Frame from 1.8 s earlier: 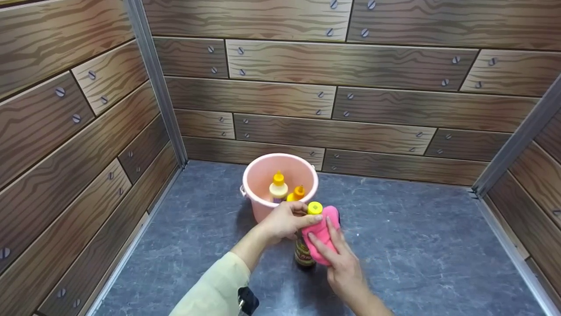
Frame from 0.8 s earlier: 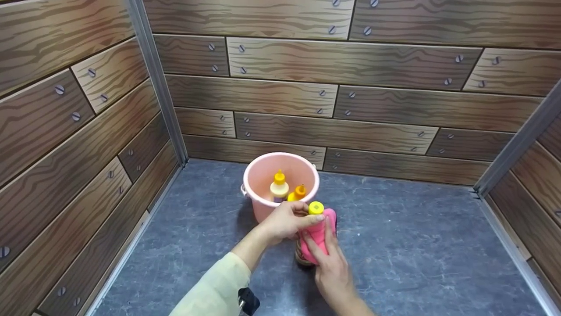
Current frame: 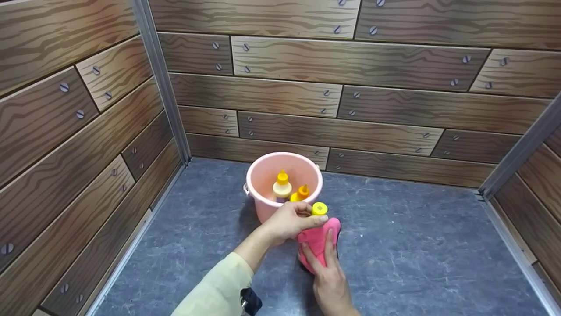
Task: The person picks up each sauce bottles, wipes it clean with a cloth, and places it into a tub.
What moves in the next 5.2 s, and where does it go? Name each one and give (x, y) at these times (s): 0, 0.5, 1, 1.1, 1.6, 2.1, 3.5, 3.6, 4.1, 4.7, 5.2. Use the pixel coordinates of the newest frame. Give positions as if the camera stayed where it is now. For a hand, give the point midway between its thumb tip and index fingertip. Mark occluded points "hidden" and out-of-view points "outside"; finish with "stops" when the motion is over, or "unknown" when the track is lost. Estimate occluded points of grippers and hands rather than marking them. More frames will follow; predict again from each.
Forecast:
pink cleaning cloth: (319, 243) (319, 246) (319, 250) (319, 251) (318, 259) (319, 264) (332, 274) (335, 274) (364, 259) stops
right hand: (319, 258) (318, 261) (318, 265) (318, 266) (317, 274) (318, 278) (320, 284) (323, 282) (365, 270) stops

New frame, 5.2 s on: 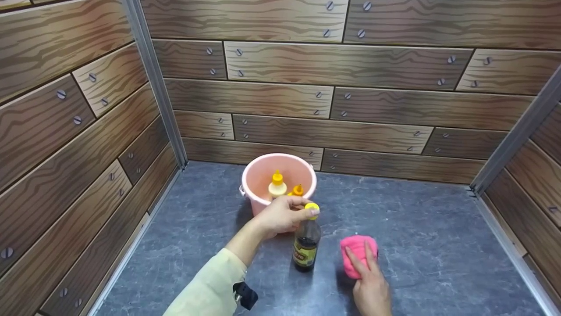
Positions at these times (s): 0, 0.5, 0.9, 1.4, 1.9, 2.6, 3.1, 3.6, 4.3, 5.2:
pink cleaning cloth: (359, 255) (347, 249) (332, 241) (320, 235) (317, 233) (316, 235) (315, 240) (315, 243) (314, 249) (314, 256)
right hand: (360, 265) (351, 263) (337, 255) (326, 249) (322, 247) (321, 249) (320, 255) (318, 258) (318, 263) (317, 271)

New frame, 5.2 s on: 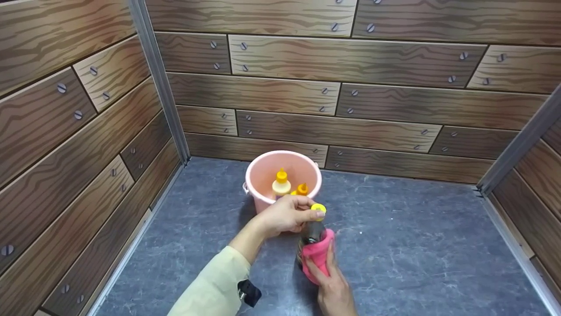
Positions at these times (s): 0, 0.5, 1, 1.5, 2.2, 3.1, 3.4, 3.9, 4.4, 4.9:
pink cleaning cloth: (318, 255) (317, 258) (317, 261) (317, 263) (319, 269) (327, 272) (329, 273) (332, 273) (345, 269) (358, 259)
right hand: (321, 271) (321, 273) (320, 275) (320, 279) (320, 282) (321, 288) (323, 289) (326, 289) (340, 275) (358, 270)

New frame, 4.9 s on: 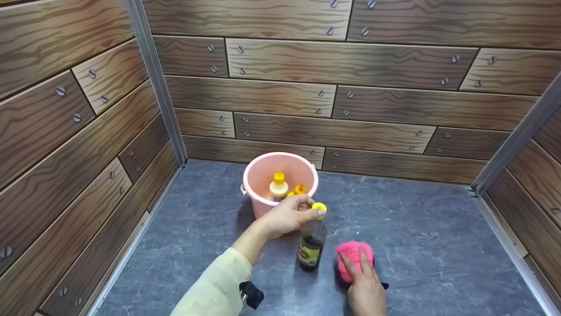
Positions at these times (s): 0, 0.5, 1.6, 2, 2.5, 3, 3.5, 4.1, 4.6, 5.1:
dark sauce bottle with yellow cap: (312, 240) (306, 240) (306, 239) (302, 241) (299, 246) (298, 246) (299, 246) (297, 246) (303, 232) (305, 236)
pink cleaning cloth: (355, 259) (351, 259) (337, 249) (323, 240) (317, 235) (314, 232) (314, 234) (313, 239) (313, 245) (313, 255)
right hand: (355, 269) (353, 269) (341, 263) (329, 253) (324, 249) (321, 246) (320, 247) (318, 252) (316, 260) (317, 270)

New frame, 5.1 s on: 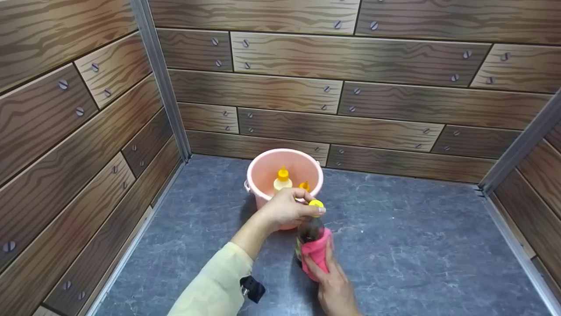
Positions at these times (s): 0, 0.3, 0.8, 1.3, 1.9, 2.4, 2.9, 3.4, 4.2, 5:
pink cleaning cloth: (316, 254) (316, 259) (316, 261) (316, 262) (317, 266) (321, 268) (325, 268) (331, 270) (348, 259) (348, 259)
right hand: (321, 268) (319, 271) (318, 273) (318, 276) (319, 278) (320, 282) (319, 281) (324, 281) (348, 271) (350, 272)

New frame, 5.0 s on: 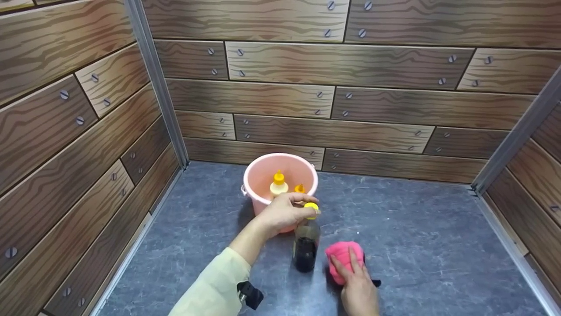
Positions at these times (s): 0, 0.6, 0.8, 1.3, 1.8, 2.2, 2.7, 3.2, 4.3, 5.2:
pink cleaning cloth: (345, 260) (345, 260) (345, 259) (343, 251) (332, 241) (321, 235) (316, 231) (315, 231) (314, 236) (314, 242)
right hand: (346, 272) (346, 271) (347, 271) (346, 263) (338, 255) (328, 249) (321, 244) (320, 244) (318, 252) (317, 257)

